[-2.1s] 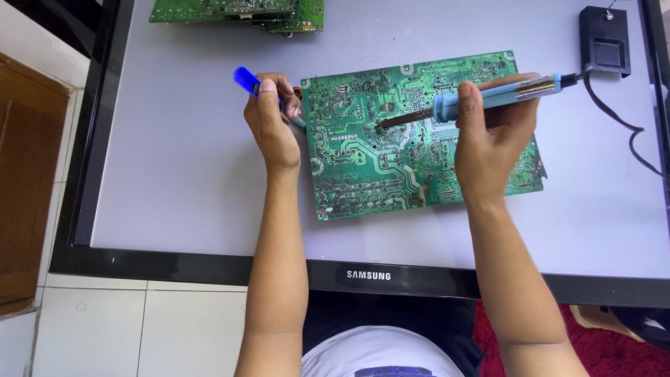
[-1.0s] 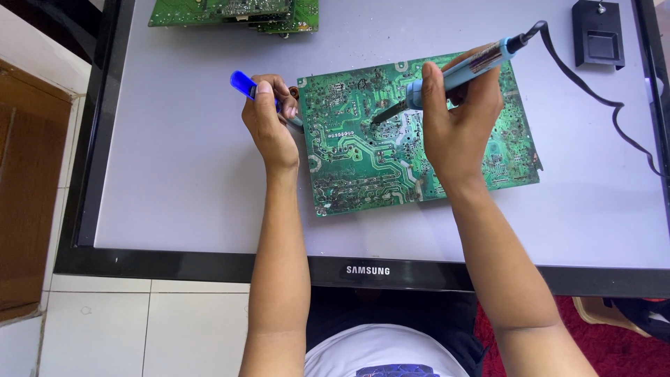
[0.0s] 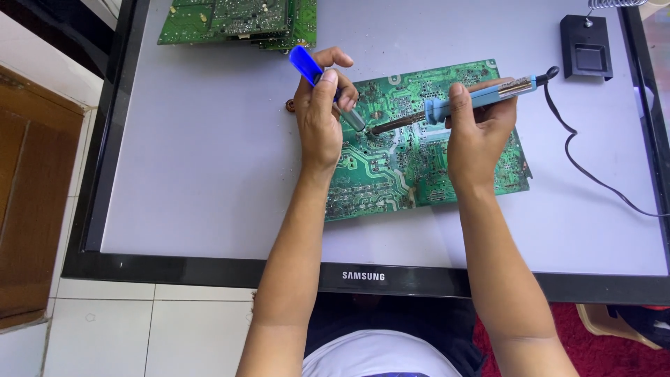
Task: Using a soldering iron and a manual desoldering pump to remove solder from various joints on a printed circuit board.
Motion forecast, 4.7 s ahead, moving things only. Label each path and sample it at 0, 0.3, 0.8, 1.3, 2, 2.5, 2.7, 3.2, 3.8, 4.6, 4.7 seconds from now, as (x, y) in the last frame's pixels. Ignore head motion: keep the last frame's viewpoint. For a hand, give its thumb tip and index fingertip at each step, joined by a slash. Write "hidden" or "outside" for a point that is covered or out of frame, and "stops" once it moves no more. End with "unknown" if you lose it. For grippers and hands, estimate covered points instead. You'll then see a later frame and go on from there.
light blue soldering iron: (454, 105) (477, 99) (515, 90) (471, 102) (459, 118) (450, 132) (453, 134) (454, 142) (453, 134) stops
blue desoldering pump: (330, 88) (336, 88) (350, 91) (240, 116) (273, 122) (272, 119) (270, 121) (271, 121) (279, 134) stops
left hand: (331, 73)/(348, 67) (342, 75)/(358, 67) (375, 83)/(369, 71) (235, 96)/(248, 101) (272, 108)/(297, 130) (277, 103)/(296, 107) (277, 105)/(296, 114) (279, 107)/(299, 117) (284, 121)/(301, 126) stops
right hand: (460, 86)/(471, 92) (491, 78)/(500, 89) (538, 69)/(545, 80) (488, 76)/(492, 87) (476, 98)/(479, 94) (467, 111)/(472, 105) (464, 119)/(472, 107) (461, 137)/(481, 121) (466, 115)/(480, 107) (456, 115)/(473, 105) (452, 114)/(470, 105)

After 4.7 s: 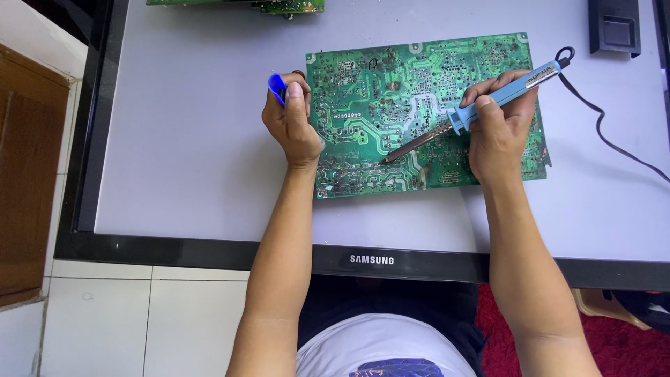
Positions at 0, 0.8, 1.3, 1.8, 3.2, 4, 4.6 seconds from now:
blue desoldering pump: (286, 99) (287, 100) (288, 99) (285, 100) (306, 130) (340, 138) (330, 143)
left hand: (294, 85)/(310, 93) (295, 88)/(307, 96) (297, 89)/(309, 96) (293, 89)/(307, 96) (304, 116)/(326, 128) (345, 126)/(362, 137) (328, 129)/(351, 143)
right hand: (478, 92)/(500, 83) (477, 106)/(487, 91) (479, 113)/(486, 93) (468, 92)/(484, 83) (474, 91)/(492, 90) (487, 86)/(501, 87) (482, 91)/(498, 86)

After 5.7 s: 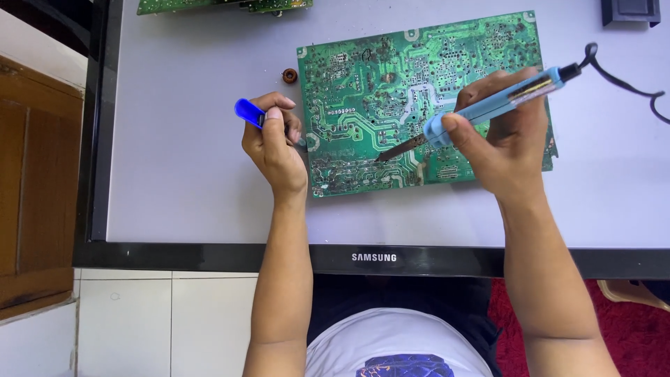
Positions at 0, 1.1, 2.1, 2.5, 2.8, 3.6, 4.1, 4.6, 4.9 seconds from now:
light blue soldering iron: (463, 119) (433, 104) (468, 105) (465, 105) (466, 107) (474, 115) stops
blue desoldering pump: (269, 124) (275, 130) (272, 133) stops
right hand: (448, 118)/(491, 99) (416, 90)/(452, 84) (479, 88)/(486, 89) (478, 95)/(486, 84) (479, 102)/(488, 88) (489, 96)/(498, 100) (485, 96)/(490, 100) (486, 93)/(493, 96) (484, 92)/(494, 95)

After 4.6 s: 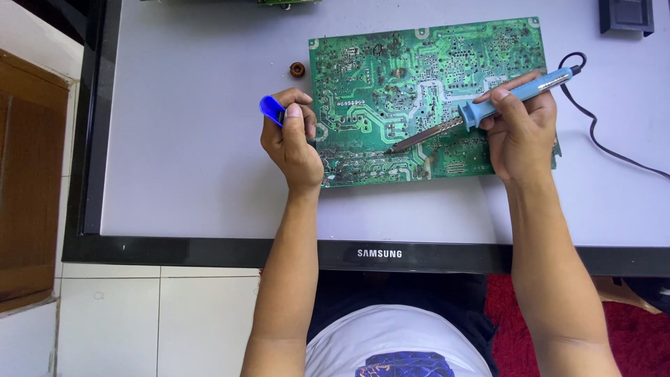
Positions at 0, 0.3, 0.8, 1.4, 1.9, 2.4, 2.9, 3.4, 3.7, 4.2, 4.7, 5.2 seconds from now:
light blue soldering iron: (481, 111) (479, 112) (477, 112) (478, 112) (478, 112) (495, 108) (503, 107) (497, 107) (501, 106) (498, 105) stops
right hand: (496, 91)/(502, 94) (494, 89)/(504, 92) (492, 90)/(497, 94) (494, 90)/(499, 94) (493, 91)/(499, 92) (514, 86)/(522, 88) (524, 85)/(529, 87) (516, 83)/(524, 88) (516, 80)/(525, 83) (517, 82)/(523, 85) (517, 80)/(522, 84) (487, 88)/(512, 75)

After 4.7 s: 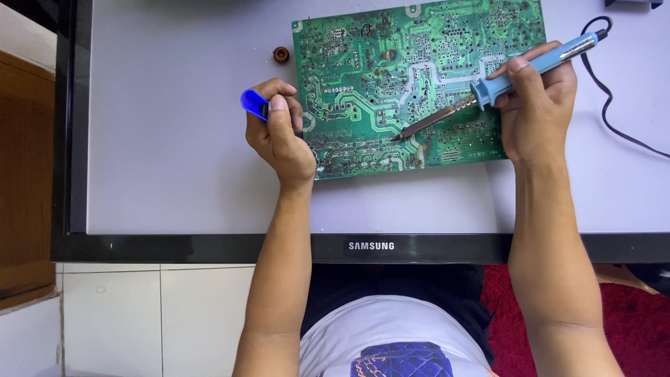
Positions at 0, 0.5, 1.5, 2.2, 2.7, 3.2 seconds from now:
light blue soldering iron: (495, 87) (489, 85) (476, 78) (481, 101) (493, 76) (482, 75)
blue desoldering pump: (268, 112) (270, 111) (275, 116) (281, 118) stops
right hand: (515, 60)/(520, 64) (481, 71)/(508, 55) (474, 42)/(500, 42) (473, 101)/(492, 84) (506, 50)/(533, 35) (495, 49)/(517, 34)

